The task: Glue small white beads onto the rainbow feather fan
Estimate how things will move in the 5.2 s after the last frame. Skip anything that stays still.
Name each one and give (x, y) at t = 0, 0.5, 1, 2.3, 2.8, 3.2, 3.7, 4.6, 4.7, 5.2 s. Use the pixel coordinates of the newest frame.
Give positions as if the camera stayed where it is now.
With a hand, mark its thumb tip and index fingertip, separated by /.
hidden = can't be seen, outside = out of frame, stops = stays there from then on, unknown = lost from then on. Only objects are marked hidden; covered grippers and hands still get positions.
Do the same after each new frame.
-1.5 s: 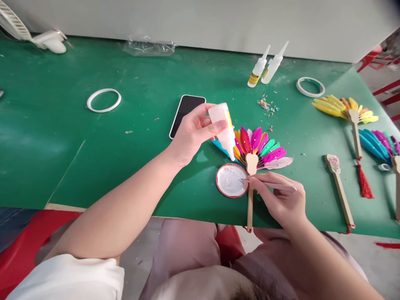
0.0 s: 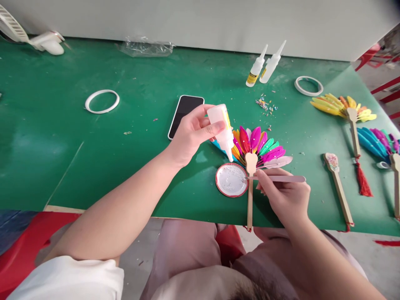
white glue bottle with yellow label: (222, 129) (223, 131) (234, 158) (230, 155) (227, 156) (229, 139) (231, 140) (228, 131) (225, 129) (217, 124)
metal tweezers: (277, 178) (277, 173) (276, 167) (288, 162) (289, 165) (271, 187) (269, 187) (292, 174) (294, 170) (286, 160)
left hand: (228, 123)/(222, 115) (227, 123)/(223, 116) (237, 140)/(243, 145) (237, 136)/(243, 144) (243, 146)/(239, 150) (232, 127)/(237, 123) (232, 127)/(237, 125) (227, 123)/(224, 121) (225, 120)/(220, 118) (214, 107)/(210, 112)
right hand: (257, 171)/(255, 179) (258, 167)/(259, 180) (266, 161)/(258, 165) (283, 153)/(273, 158) (277, 159)/(270, 162) (254, 184)/(247, 184) (252, 183)/(245, 183) (278, 170)/(272, 168) (282, 164)/(275, 165) (272, 153)/(269, 154)

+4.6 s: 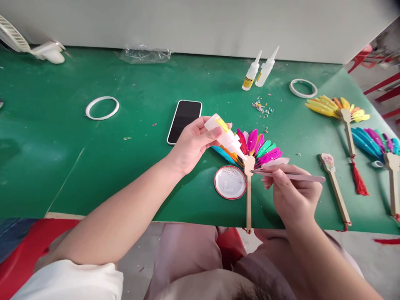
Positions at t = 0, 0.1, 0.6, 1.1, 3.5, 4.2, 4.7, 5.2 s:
white glue bottle with yellow label: (225, 136) (222, 133) (214, 129) (216, 130) (194, 103) (173, 97) (175, 97) (211, 109)
metal tweezers: (288, 176) (290, 172) (281, 162) (279, 164) (379, 140) (251, 141) (249, 141) (248, 142)
left hand: (224, 128)/(221, 125) (221, 125)/(217, 123) (211, 113)/(207, 117) (214, 117)/(208, 120) (194, 105)/(184, 107) (157, 94)/(174, 103) (160, 94)/(177, 104) (199, 109)/(215, 117)
right hand: (275, 172)/(269, 170) (278, 166)/(271, 167) (268, 156)/(265, 157) (265, 159)/(260, 160) (391, 132)/(360, 121) (238, 140)/(239, 151) (235, 141)/(236, 150) (235, 143)/(234, 152)

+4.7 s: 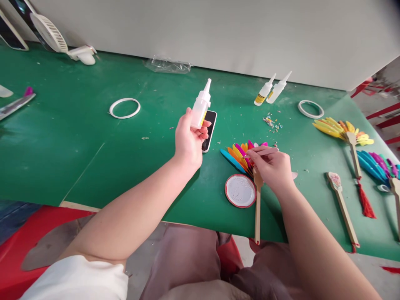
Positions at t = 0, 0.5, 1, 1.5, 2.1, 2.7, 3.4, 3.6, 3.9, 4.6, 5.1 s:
white glue bottle with yellow label: (201, 107) (232, 120) (237, 125) (236, 124) (239, 128) (240, 129) stops
left hand: (190, 102)/(201, 112) (221, 119)/(234, 127) (226, 124)/(237, 131) (226, 123)/(237, 131) (229, 127)/(239, 133) (230, 128)/(238, 134) (230, 129)/(236, 135) (230, 128)/(238, 135) stops
right hand: (248, 151)/(248, 160) (248, 153)/(246, 161) (250, 151)/(247, 160) (250, 152)/(247, 161) (249, 153)/(246, 160) (249, 153)/(248, 162) (254, 149)/(252, 159) stops

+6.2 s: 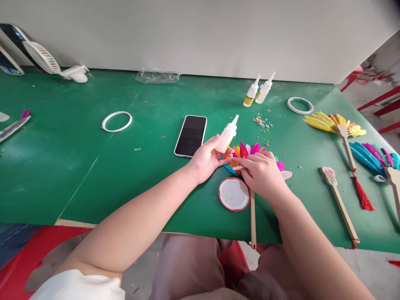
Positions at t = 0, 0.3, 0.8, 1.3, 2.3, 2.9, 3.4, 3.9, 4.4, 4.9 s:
white glue bottle with yellow label: (227, 136) (227, 136) (223, 132) (223, 132) (224, 130) (219, 130) (206, 122) (211, 136) (219, 138) (220, 136)
metal tweezers: (249, 163) (249, 163) (249, 163) (251, 162) (278, 153) (274, 155) (362, 152) (313, 175) (277, 192) (274, 191)
left hand: (221, 135)/(227, 140) (222, 135)/(227, 141) (215, 132)/(225, 136) (215, 133)/(225, 137) (210, 127)/(227, 135) (204, 124)/(223, 132) (193, 119)/(210, 123) (191, 112)/(205, 137) (216, 130)/(219, 129) (206, 122)/(220, 125)
right hand: (244, 164)/(233, 162) (243, 165)/(234, 164) (244, 165)/(233, 163) (245, 163)/(235, 162) (253, 145)/(248, 148) (246, 151)/(239, 139) (336, 134)/(324, 131) unknown

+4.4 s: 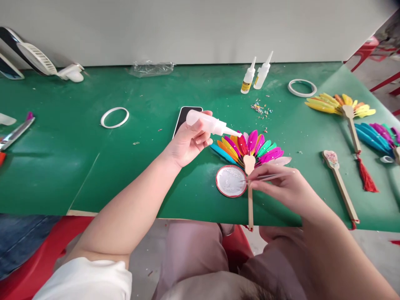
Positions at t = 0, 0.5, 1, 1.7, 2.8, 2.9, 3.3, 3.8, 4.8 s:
white glue bottle with yellow label: (209, 124) (212, 123) (212, 122) (213, 123) (211, 127) (208, 130) (199, 132) (199, 136) (201, 133)
metal tweezers: (271, 176) (268, 175) (262, 178) (258, 179) (277, 172) (284, 166) (256, 164) (257, 164) (261, 169)
left hand: (205, 116)/(209, 115) (196, 109)/(211, 112) (198, 109)/(212, 114) (198, 106)/(213, 116) (197, 106)/(213, 123) (196, 105)/(210, 127) (203, 113)/(194, 129) (215, 132)/(192, 142) (198, 107)/(193, 130)
right hand: (248, 182)/(248, 179) (248, 179)/(246, 174) (246, 179)/(242, 179) (245, 179)/(241, 179) (254, 171)/(252, 170) (259, 165)/(259, 162) (237, 165)/(237, 160) stops

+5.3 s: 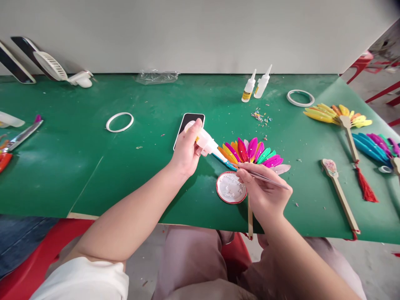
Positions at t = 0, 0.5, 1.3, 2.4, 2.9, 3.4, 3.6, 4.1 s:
white glue bottle with yellow label: (204, 140) (204, 140) (205, 140) (210, 140) (194, 117) (181, 110) (184, 109) (164, 109)
metal tweezers: (261, 177) (261, 177) (261, 177) (266, 166) (256, 176) (270, 156) (270, 159) (255, 149)
left hand: (203, 117)/(196, 136) (204, 118)/(197, 135) (203, 118)/(197, 136) (210, 122)/(204, 139) (194, 118)/(197, 121) (176, 107)/(191, 111) (179, 109)/(194, 111) (166, 108)/(175, 114)
right hand: (240, 171)/(238, 167) (239, 172)/(238, 167) (239, 173)/(239, 166) (251, 162)/(249, 159) (238, 180)/(235, 176) (250, 156)/(250, 153) (248, 161)/(248, 156) (238, 153)/(238, 153)

